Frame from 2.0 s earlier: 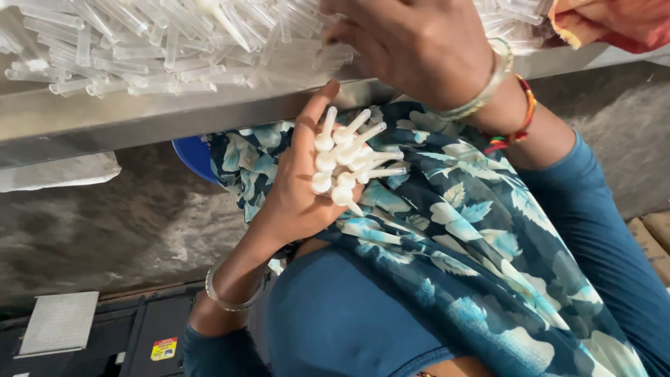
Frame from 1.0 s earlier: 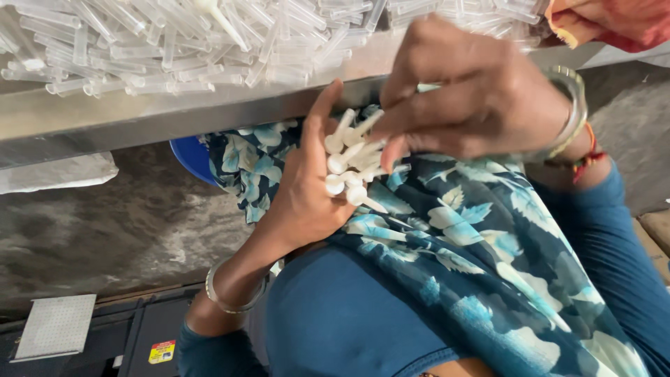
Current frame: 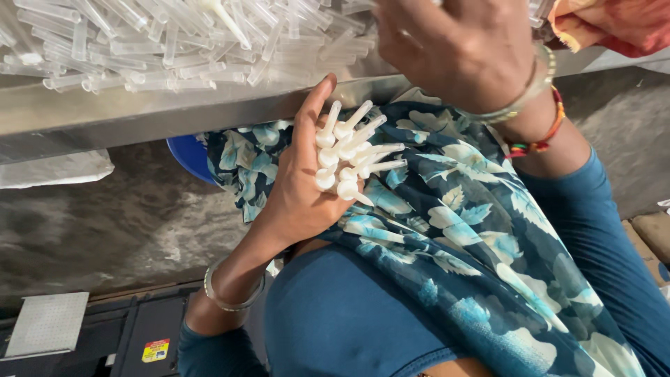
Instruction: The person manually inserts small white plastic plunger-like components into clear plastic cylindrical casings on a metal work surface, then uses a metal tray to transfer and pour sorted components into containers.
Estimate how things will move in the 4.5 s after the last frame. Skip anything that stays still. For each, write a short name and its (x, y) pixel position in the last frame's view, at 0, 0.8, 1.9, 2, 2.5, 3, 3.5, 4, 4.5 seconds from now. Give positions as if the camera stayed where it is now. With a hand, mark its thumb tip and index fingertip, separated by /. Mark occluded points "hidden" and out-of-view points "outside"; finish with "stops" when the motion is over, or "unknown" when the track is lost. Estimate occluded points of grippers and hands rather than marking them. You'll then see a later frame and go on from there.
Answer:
bunch of white plastic nozzle applicators: (350, 153) (367, 169) (332, 145) (339, 145) (335, 146) (325, 139) (326, 138) (336, 136) (349, 145)
clear plastic tube cap: hidden hidden hidden (381, 82) (363, 158) (354, 147) (361, 137) (369, 136) hidden
clear plastic tube cap: hidden hidden hidden hidden hidden hidden hidden (367, 160) (388, 148)
left hand: (361, 174)/(325, 86) (374, 187)/(333, 88) (354, 167)/(308, 79) (353, 171)/(308, 82) (355, 178)/(303, 80) (365, 172)/(294, 74) (348, 166)/(304, 83) (352, 162)/(314, 88) (360, 170)/(331, 90)
right hand: (423, 25)/(395, 4) (392, 177)/(384, 148) (422, 34)/(385, 18) (422, 69)/(396, 65) (404, 151)/(412, 140) (383, 158)/(371, 169) (394, 38)/(374, 35) (388, 173)/(390, 149) (420, 169)/(414, 137)

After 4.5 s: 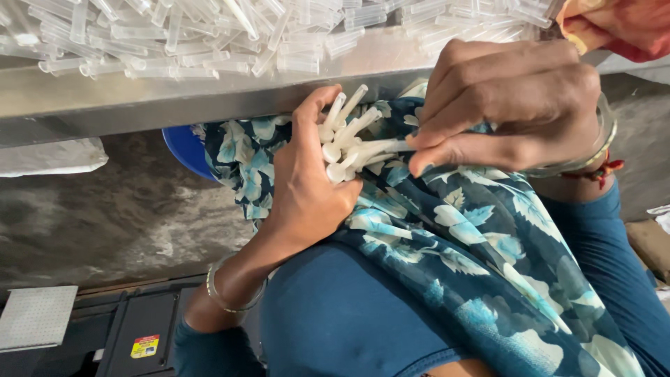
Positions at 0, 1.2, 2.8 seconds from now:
bunch of white plastic nozzle applicators: (349, 141) (351, 141) (329, 149)
clear plastic tube cap: (392, 146) (385, 170) hidden
left hand: (359, 167)/(331, 84) (357, 167)/(324, 82) (344, 179)/(309, 80)
right hand: (424, 168)/(420, 135) (410, 46)/(400, 24) (401, 27)/(380, 19)

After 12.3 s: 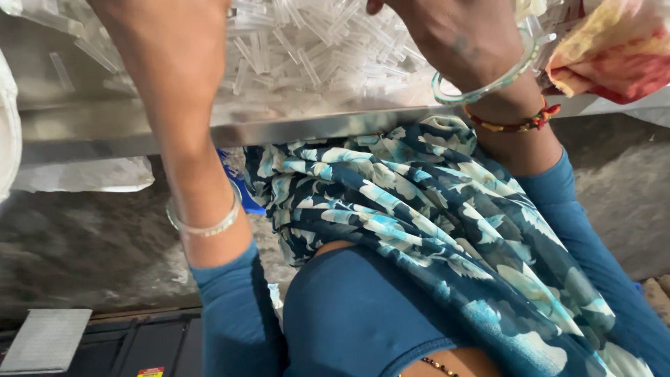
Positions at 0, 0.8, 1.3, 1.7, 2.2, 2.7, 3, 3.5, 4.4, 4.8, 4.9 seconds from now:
bunch of white plastic nozzle applicators: hidden (327, 7) outside (331, 12) (332, 142) (339, 153) (345, 159) (360, 171) (366, 176) (362, 171) (359, 173)
clear plastic tube cap: hidden hidden hidden hidden hidden hidden (418, 123) (398, 148) hidden hidden hidden
left hand: outside (370, 27)/outside (368, 23)/outside (387, 48)/outside (366, 180)/(340, 102) (366, 192)/(347, 119) (368, 197)/(351, 120) (376, 201)/(363, 134) (377, 204)/(372, 133) (374, 201)/(367, 131) (375, 200)/(367, 129)

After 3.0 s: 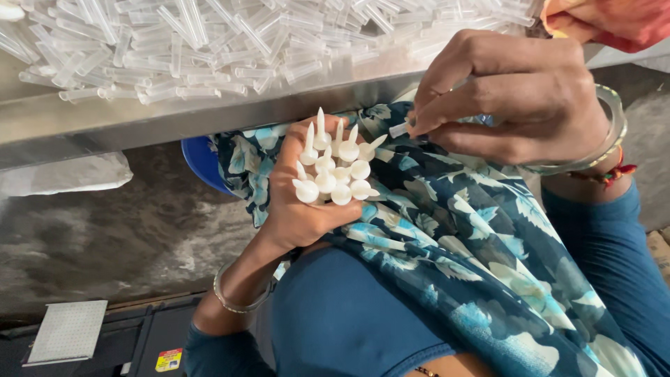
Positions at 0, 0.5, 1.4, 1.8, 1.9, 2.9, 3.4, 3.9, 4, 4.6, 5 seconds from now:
bunch of white plastic nozzle applicators: (334, 167) (352, 177) (357, 182) (353, 177) (349, 180) (355, 190) (350, 182) (348, 184) (351, 183) (359, 185) (370, 196)
clear plastic tube cap: (401, 129) (383, 155) hidden hidden hidden hidden hidden hidden hidden hidden hidden
clear plastic tube cap: hidden hidden (383, 157) (383, 149) (377, 152) (392, 170) (384, 160) (382, 161) (384, 161) (397, 165) hidden
clear plastic tube cap: hidden hidden hidden hidden hidden hidden hidden hidden (359, 126) (385, 121) (367, 166)
left hand: (361, 203)/(338, 126) (371, 207)/(351, 139) (372, 209)/(360, 138) (368, 207)/(355, 137) (368, 206)/(353, 135) (368, 219)/(345, 116) (367, 216)/(339, 109) (368, 216)/(338, 108) (368, 214)/(340, 109) (371, 218)/(361, 146) (371, 214)/(364, 150)
right hand: (436, 132)/(421, 116) (421, 152)/(408, 141) (423, 160)/(402, 144) (419, 81)/(407, 72) (405, 32)/(395, 21) (404, 140)/(390, 133) unknown

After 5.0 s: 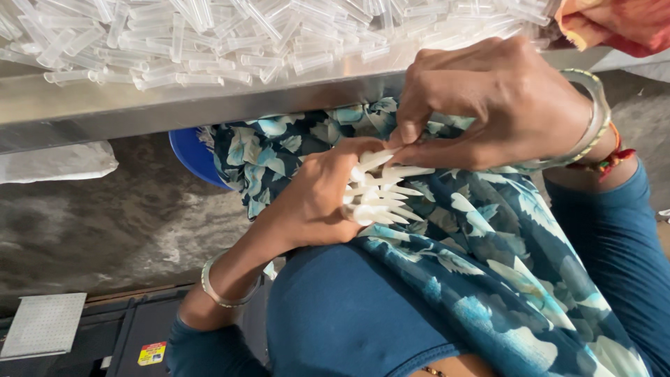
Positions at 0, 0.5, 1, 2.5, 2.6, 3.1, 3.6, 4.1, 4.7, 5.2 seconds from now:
bunch of white plastic nozzle applicators: (377, 188) (370, 179) (371, 181) (368, 175) (365, 176) (377, 179) (355, 169) (353, 167) (361, 167) (345, 163)
clear plastic tube cap: (381, 157) (386, 138) (386, 141) (376, 133) (373, 135) (389, 142) (356, 125) (355, 122) (367, 128) (339, 116)
clear plastic tube cap: hidden hidden hidden hidden (407, 140) (378, 173) hidden hidden hidden hidden
clear plastic tube cap: hidden hidden hidden hidden hidden hidden hidden (400, 134) (368, 180) hidden
left hand: (376, 207)/(374, 140) (381, 209)/(375, 138) (382, 211)/(375, 140) (381, 204)/(373, 134) (381, 202)/(369, 133) (387, 196)/(379, 139) (374, 199)/(356, 129) (372, 201)/(356, 126) (378, 196)/(359, 126) (367, 192)/(349, 126)

